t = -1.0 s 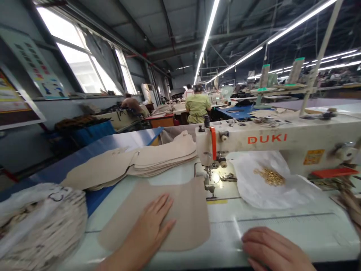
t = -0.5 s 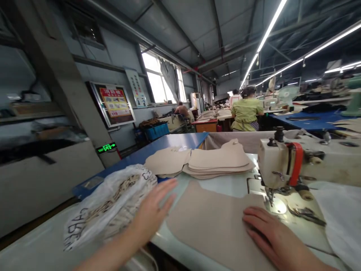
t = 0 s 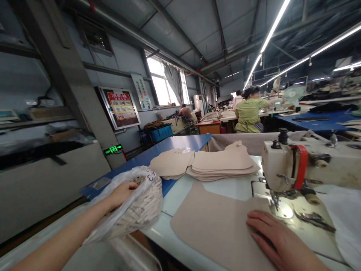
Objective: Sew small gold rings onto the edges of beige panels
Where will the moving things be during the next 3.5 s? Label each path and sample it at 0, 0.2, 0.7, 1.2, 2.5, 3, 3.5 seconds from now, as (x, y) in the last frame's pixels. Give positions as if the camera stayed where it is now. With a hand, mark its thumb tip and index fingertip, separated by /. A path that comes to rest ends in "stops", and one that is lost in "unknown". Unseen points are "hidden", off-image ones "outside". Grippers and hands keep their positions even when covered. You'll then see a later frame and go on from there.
beige panel: (220, 224) (220, 224) (220, 224) (212, 219) (237, 211) (238, 212) (239, 214)
small beige fabric tab: hidden (137, 181) (133, 185) (188, 175) (248, 189) (248, 190) (251, 192)
left hand: (143, 191)/(142, 194) (141, 182)/(140, 186) (139, 182)/(139, 186) (185, 181)/(188, 179) (247, 190)/(249, 191) (248, 191)/(250, 192) (251, 194)/(254, 196)
right hand: (255, 235)/(245, 225) (255, 235)/(245, 224) (255, 236)/(246, 227) (253, 236)/(244, 228) outside outside outside/(360, 215)

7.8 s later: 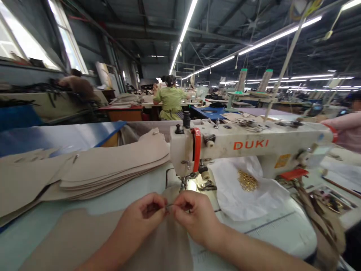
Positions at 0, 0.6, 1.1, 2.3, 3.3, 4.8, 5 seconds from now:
beige panel: (116, 245) (116, 245) (116, 245) (105, 261) stops
small beige fabric tab: (166, 207) (163, 209) (165, 209) (185, 202) (177, 203) stops
small gold ring: (170, 208) (167, 208) (168, 208) (189, 201) (180, 204) (182, 206) hidden
left hand: (163, 211)/(160, 214) (162, 211)/(162, 211) (166, 211)/(169, 212) (165, 223)/(171, 202) (173, 210)/(176, 217) stops
right hand: (173, 211)/(174, 215) (172, 211)/(172, 216) (171, 209)/(171, 218) (186, 205)/(188, 209) (177, 206)/(178, 211) (182, 233)/(185, 230) (181, 235)/(183, 235)

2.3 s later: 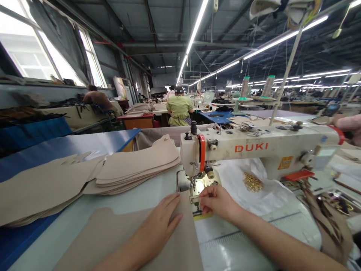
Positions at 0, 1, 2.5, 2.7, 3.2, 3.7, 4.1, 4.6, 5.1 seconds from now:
small gold ring: (199, 196) (190, 199) (192, 200) hidden hidden hidden hidden hidden hidden
left hand: (179, 214)/(183, 197) (185, 203)/(188, 209) (185, 202)/(187, 209) (184, 204)/(187, 209) (187, 202)/(189, 209) (187, 201)/(189, 208) (188, 201)/(189, 209) (188, 202)/(190, 207) (186, 203)/(191, 206)
right hand: (196, 200)/(198, 203) (189, 201)/(189, 204) (193, 222)/(196, 221) (192, 223)/(194, 224) (192, 223)/(193, 225) (192, 224)/(194, 225) (193, 223)/(193, 224) (192, 218)/(192, 218) (191, 218)/(193, 219)

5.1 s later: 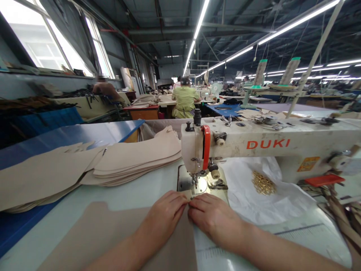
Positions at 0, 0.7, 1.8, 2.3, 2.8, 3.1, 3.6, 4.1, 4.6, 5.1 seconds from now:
beige panel: (131, 239) (142, 223) (148, 211) (147, 212) (146, 216) (148, 209) (149, 206) (147, 210) (124, 243) (105, 176)
small beige fabric tab: (188, 197) (195, 188) (195, 181) (196, 183) (195, 186) (195, 184) (194, 183) (195, 183) (183, 198) hidden
left hand: (186, 202)/(190, 206) (195, 194)/(199, 198) (196, 183)/(197, 188) (194, 184)/(198, 188) (189, 195)/(198, 189) (188, 193)/(197, 188) (188, 190)/(195, 185) (189, 190)/(196, 185) (176, 221)/(184, 201) unknown
right hand: (191, 220)/(192, 220) (198, 211)/(200, 209) (199, 198)/(199, 196) (198, 203)/(196, 200) (199, 205)/(197, 202) (198, 203)/(198, 202) (197, 200)/(197, 198) (198, 201)/(196, 198) (190, 229)/(189, 228) (191, 230)/(186, 229)

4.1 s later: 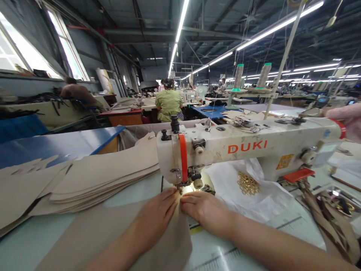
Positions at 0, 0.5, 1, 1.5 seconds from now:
beige panel: (124, 236) outside (45, 220) (10, 131)
small beige fabric tab: (179, 195) (164, 217) hidden hidden
left hand: (173, 205)/(181, 197) (156, 247)/(166, 220) unknown
right hand: (182, 216)/(181, 213) (173, 253)/(173, 251) (173, 256)/(168, 255) (175, 244)/(162, 240)

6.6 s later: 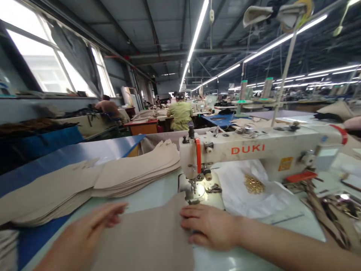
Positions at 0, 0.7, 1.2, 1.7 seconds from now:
beige panel: (141, 241) (168, 215) stops
small beige fabric tab: (124, 208) (175, 193) (182, 191) (182, 192)
left hand: (112, 214)/(121, 209) (175, 194)/(177, 200) (178, 193)/(179, 191) (178, 193)/(179, 191)
right hand: (189, 245)/(180, 227) (253, 178)/(248, 177) (246, 183)/(247, 189) (243, 178)/(243, 183)

